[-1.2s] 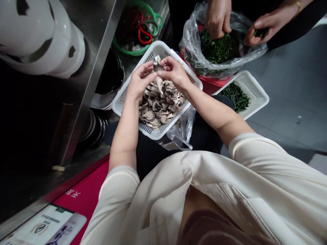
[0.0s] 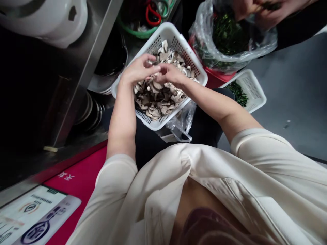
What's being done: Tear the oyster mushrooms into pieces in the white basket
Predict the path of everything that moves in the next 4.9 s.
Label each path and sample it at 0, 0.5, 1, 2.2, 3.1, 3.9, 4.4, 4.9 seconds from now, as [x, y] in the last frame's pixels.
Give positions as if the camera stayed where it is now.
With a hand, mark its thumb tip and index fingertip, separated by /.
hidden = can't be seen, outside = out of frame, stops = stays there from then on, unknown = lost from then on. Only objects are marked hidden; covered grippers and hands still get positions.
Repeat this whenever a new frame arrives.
grey oyster mushroom: [155, 72] [148, 61] [154, 59] hidden hidden hidden hidden hidden
grey oyster mushroom: hidden hidden hidden hidden hidden [165, 69] [150, 41] hidden
left hand: [160, 71]/[156, 60] [153, 73]/[149, 62] [152, 70]/[146, 55] [141, 67]/[145, 43] [149, 66]/[151, 53] [164, 72]/[162, 68] [155, 50]/[142, 48] [143, 57]/[147, 43]
right hand: [153, 81]/[153, 76] [166, 65]/[172, 59] [164, 65]/[169, 61] unknown

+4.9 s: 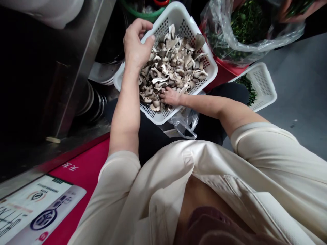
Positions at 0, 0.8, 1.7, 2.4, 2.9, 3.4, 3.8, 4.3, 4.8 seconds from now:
large oyster mushroom cluster: hidden [169, 45] [170, 46] [170, 42] [148, 48] hidden hidden hidden hidden
grey oyster mushroom: hidden hidden hidden hidden hidden [156, 85] [170, 53] hidden hidden
left hand: [148, 45]/[152, 29] [165, 60]/[161, 40] [175, 47]/[166, 48] [167, 50]/[164, 40] [149, 60]/[150, 38] [152, 55]/[156, 43] [173, 61]/[164, 57] [147, 59]/[145, 28] [149, 46]/[153, 30]
right hand: [165, 102]/[164, 102] [166, 59]/[174, 54] [167, 44]/[174, 43] [167, 51]/[172, 43] [183, 59]/[179, 40] [161, 96]/[160, 96] [166, 59]/[174, 55] [172, 73]/[166, 69] [160, 106]/[160, 104]

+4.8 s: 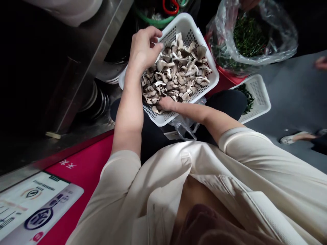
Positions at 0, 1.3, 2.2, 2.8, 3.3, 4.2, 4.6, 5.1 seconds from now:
grey oyster mushroom: hidden hidden hidden hidden hidden [177, 67] [179, 53] [181, 50]
right hand: [161, 107]/[161, 105] [164, 94]/[163, 92] [179, 66]/[179, 51] [172, 61]/[176, 60] [174, 77]/[170, 68] [171, 66]/[174, 66] [178, 52]/[182, 52] unknown

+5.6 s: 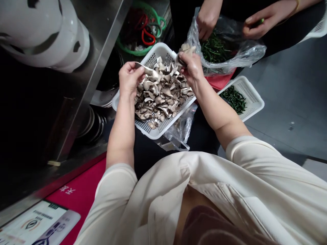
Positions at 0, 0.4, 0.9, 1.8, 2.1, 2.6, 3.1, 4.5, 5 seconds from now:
left hand: [145, 68]/[139, 66] [162, 75]/[156, 72] [154, 74]/[149, 74] [156, 79]/[152, 73] [157, 84]/[151, 78] [155, 81]/[150, 76] [154, 82]/[152, 77] unknown

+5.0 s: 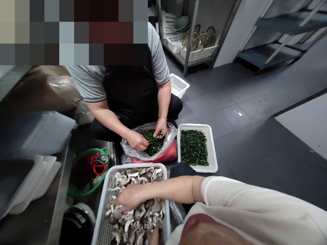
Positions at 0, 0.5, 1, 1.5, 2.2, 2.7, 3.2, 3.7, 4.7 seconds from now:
pale oyster mushroom: hidden [151, 231] [125, 210] [128, 195] [126, 191] [126, 195] hidden hidden hidden
grey oyster mushroom: hidden hidden hidden hidden hidden hidden hidden [128, 195] [120, 197]
left hand: [148, 132]/[145, 131] [151, 206]/[151, 208] [128, 212]/[119, 214] [132, 203]/[126, 203] [127, 201]/[122, 199] [131, 196]/[126, 196] [128, 201]/[116, 192] [134, 197]/[128, 198] [123, 195]/[110, 194]
right hand: [116, 214]/[118, 210] [128, 198]/[125, 196] [125, 219]/[128, 205] [130, 204]/[129, 195] [125, 189]/[132, 180] [123, 207]/[130, 194] [147, 199]/[142, 194] [126, 204]/[133, 196] [129, 171]/[125, 168]

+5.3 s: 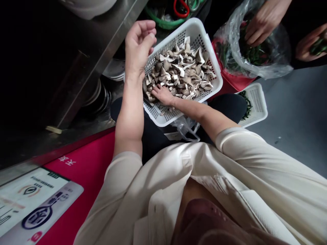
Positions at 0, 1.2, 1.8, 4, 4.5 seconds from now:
large pale oyster mushroom: hidden [184, 59] [200, 42] [178, 52] [174, 49]
left hand: [153, 36]/[154, 25] [180, 59]/[172, 58] [173, 52]/[166, 51] unknown
right hand: [159, 99]/[153, 93] [185, 41]/[186, 48] [209, 27]/[201, 35] [183, 46]/[189, 35] [175, 49]/[181, 52]

